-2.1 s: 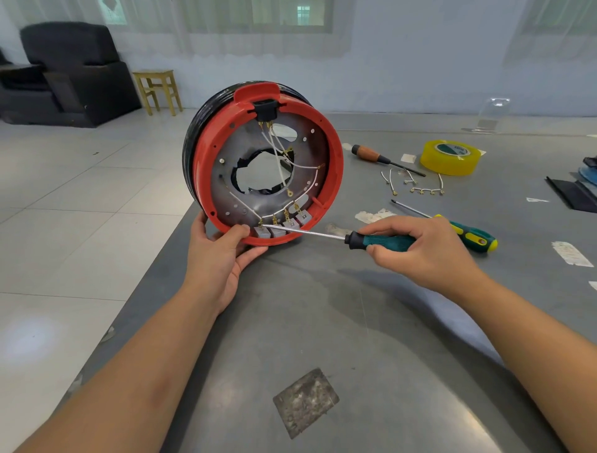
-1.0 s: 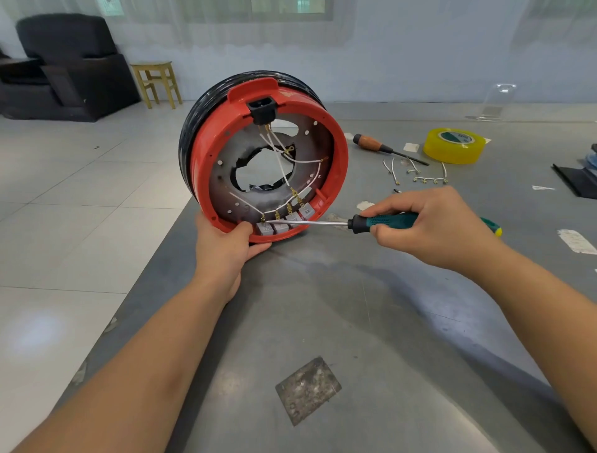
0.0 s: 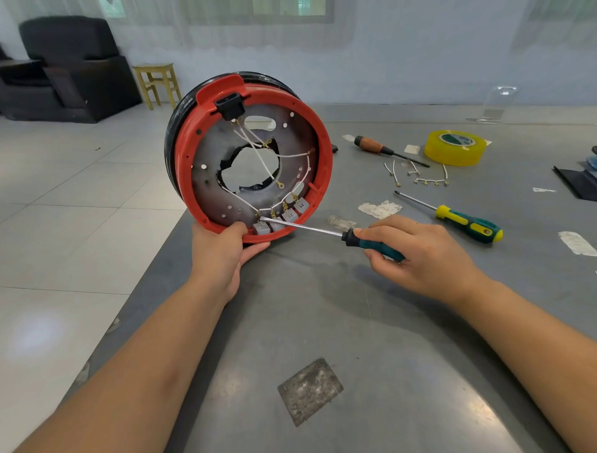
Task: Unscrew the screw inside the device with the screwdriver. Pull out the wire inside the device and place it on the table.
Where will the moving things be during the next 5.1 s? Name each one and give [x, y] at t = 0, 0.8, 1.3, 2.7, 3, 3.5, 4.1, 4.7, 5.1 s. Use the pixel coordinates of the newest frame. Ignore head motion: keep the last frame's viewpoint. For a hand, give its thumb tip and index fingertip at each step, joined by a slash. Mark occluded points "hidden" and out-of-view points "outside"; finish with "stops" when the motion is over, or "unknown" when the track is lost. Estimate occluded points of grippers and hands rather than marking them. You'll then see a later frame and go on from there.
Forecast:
round red and black appliance base: [249, 157] [266, 159] [260, 162] [260, 161] [256, 161] [255, 162] [261, 162] [237, 157] [281, 162]
teal-handled screwdriver: [354, 238] [367, 229] [365, 232] [358, 230] [354, 232] [357, 230] [396, 222] [417, 220] [417, 220]
long white wire with brass terminals: [292, 191] [292, 191] [292, 191] [292, 191] [292, 191] [274, 207] [278, 198] stops
left hand: [243, 233]/[231, 209] [240, 226]/[231, 205] [233, 229]/[227, 201] [235, 232]/[226, 202] [233, 232]/[225, 204] [233, 229]/[223, 203] [231, 214]/[221, 196] [226, 204]/[206, 203] [255, 204]/[240, 205]
right hand: [372, 251]/[360, 232] [385, 238]/[369, 225] [381, 241]/[367, 230] [376, 240]/[359, 227] [377, 241]/[359, 224] [379, 240]/[363, 223] [412, 230]/[400, 217] [422, 234]/[414, 214] [395, 223]/[406, 201]

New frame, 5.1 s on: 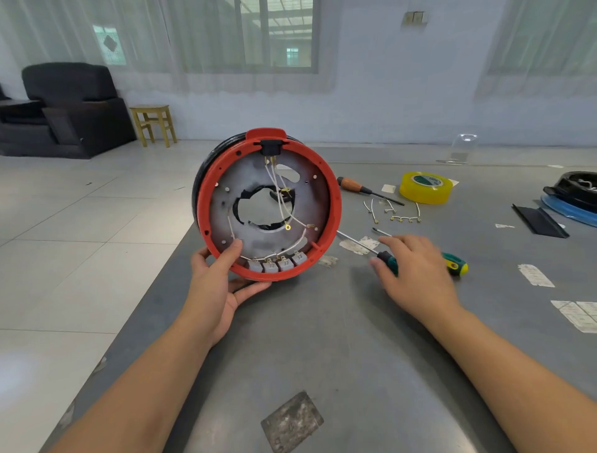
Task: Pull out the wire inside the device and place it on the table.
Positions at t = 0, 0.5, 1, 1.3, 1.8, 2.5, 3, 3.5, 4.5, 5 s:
round red and black appliance base: [267, 205] [292, 233] [287, 294] [287, 301] [287, 301] [287, 301] [287, 301] [287, 301] [285, 287] [283, 282]
long white wire with brass terminals: [290, 248] [290, 248] [290, 248] [290, 248] [325, 268] [303, 261] [329, 220] [346, 220] [283, 222] [283, 222]
left hand: [243, 243]/[229, 243] [238, 229]/[232, 229] [232, 240]/[235, 241] [245, 247]/[253, 236] [276, 270]/[285, 259] [272, 255]/[280, 251] [268, 256]/[272, 258] [269, 254]/[273, 258] [260, 248]/[240, 253] [225, 247]/[237, 241]
right hand: [371, 259]/[380, 239] [345, 250]/[339, 245] [340, 250]/[343, 276] [318, 262]/[325, 261] [304, 260]/[311, 266] [299, 226]/[298, 232] [330, 221]/[325, 208] [366, 218]/[362, 205] [347, 232]/[343, 225] [337, 228]/[334, 237]

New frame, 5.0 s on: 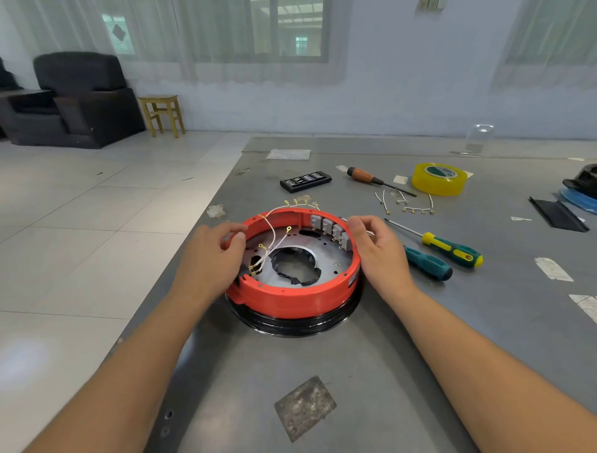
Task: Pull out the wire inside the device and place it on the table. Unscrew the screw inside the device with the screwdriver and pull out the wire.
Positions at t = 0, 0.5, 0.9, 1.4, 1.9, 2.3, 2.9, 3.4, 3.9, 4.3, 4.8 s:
round red and black appliance base: [295, 270] [293, 269] [292, 269] [292, 269] [292, 269] [292, 269] [291, 268] [298, 232] [308, 217] [307, 210] [291, 198]
teal-handled screwdriver: [412, 256] [412, 256] [412, 256] [412, 256] [412, 256] [412, 256] [412, 256] [412, 256] [412, 256] [412, 256] [399, 247]
long white wire with brass terminals: [289, 205] [289, 205] [289, 205] [283, 206] [288, 199] [286, 206] [285, 127] stops
left hand: [237, 234]/[250, 228] [270, 255]/[263, 264] [262, 252]/[264, 265] [259, 254]/[262, 263] [262, 253]/[267, 256] [269, 253]/[271, 259] [231, 242]/[222, 242] [253, 235]/[240, 228] [287, 258]/[239, 222] [286, 251]/[265, 239] [280, 247]/[251, 228]
right hand: [350, 217]/[347, 226] [344, 213]/[334, 223] [291, 245]/[282, 240] [282, 247]/[275, 245] [281, 242]/[270, 232] [292, 244]/[264, 227] [343, 237]/[355, 245] [353, 212]/[346, 205] [365, 206]/[358, 199] [371, 205]/[361, 199] [400, 257]/[409, 250]

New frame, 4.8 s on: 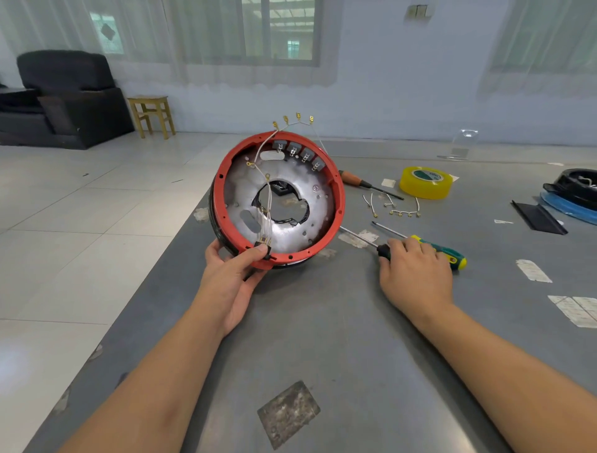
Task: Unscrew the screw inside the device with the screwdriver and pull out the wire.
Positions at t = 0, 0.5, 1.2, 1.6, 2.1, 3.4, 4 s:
round red and black appliance base: [277, 201] [268, 198] [269, 195] [267, 196] [260, 196] [250, 196] [247, 195]
teal-handled screwdriver: [383, 250] [378, 240] [352, 265] [351, 262] [348, 264] [344, 266] [342, 271]
left hand: [266, 251]/[237, 232] [256, 243]/[236, 226] [250, 247]/[238, 230] [245, 255]/[238, 236] [234, 253]/[236, 243] [235, 253]/[234, 250] [235, 252]/[232, 249]
right hand: [386, 260]/[395, 253] [381, 243]/[376, 242] [352, 271]/[348, 258] [353, 267]/[345, 251] [348, 268]/[343, 253] [346, 272]/[341, 254] [344, 279]/[340, 260]

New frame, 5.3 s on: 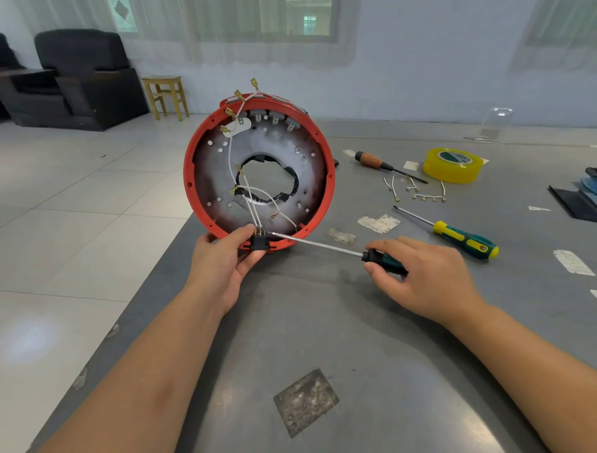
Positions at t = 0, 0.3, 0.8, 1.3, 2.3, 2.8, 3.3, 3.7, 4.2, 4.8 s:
round red and black appliance base: [259, 174] [260, 174] [285, 178] [297, 192] [280, 250] [279, 237] stops
teal-handled screwdriver: [371, 256] [421, 221] [413, 241] [489, 277] stops
long white wire with brass terminals: [235, 119] [235, 119] [235, 119] [235, 119] [235, 119] [286, 187] [354, 122] [387, 129] [415, 212] [389, 257]
left hand: [253, 228]/[246, 226] [251, 222]/[239, 220] [258, 219]/[243, 223] [251, 204]/[247, 232] [224, 216]/[225, 193] [324, 272]/[313, 262] [312, 251]/[299, 245] [361, 253]/[349, 224] [327, 261]/[332, 266] [294, 228]/[293, 219]
right hand: [371, 262]/[368, 249] [422, 226]/[422, 219] [411, 245]/[421, 240] [340, 224]/[354, 209] [342, 200]/[350, 212] [310, 179]/[312, 190] [385, 142]/[383, 141] [391, 185]/[388, 184] [382, 224]/[371, 229] [380, 243]/[372, 243]

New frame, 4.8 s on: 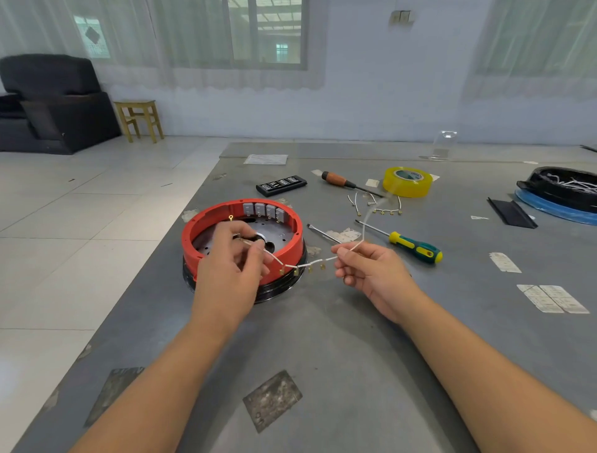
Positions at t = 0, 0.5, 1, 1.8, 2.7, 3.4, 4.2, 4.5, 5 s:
long white wire with brass terminals: [324, 261] [333, 252] [331, 263] [314, 267] [338, 276] [352, 246] [388, 197] stops
left hand: [258, 243]/[256, 235] [304, 256]/[292, 238] [287, 294]/[312, 256] [294, 265]/[295, 272] [308, 271]/[314, 276] [303, 250]/[314, 250] [378, 255]/[369, 245] [377, 255]/[370, 244] [378, 255]/[365, 240]
right hand: [338, 253]/[331, 254] [334, 243]/[331, 247] [325, 248]/[326, 257] [322, 251]/[321, 263] [336, 244]/[334, 251] [320, 260]/[319, 262] [394, 212]/[392, 216] [388, 211]/[397, 210] [393, 208]/[390, 209]

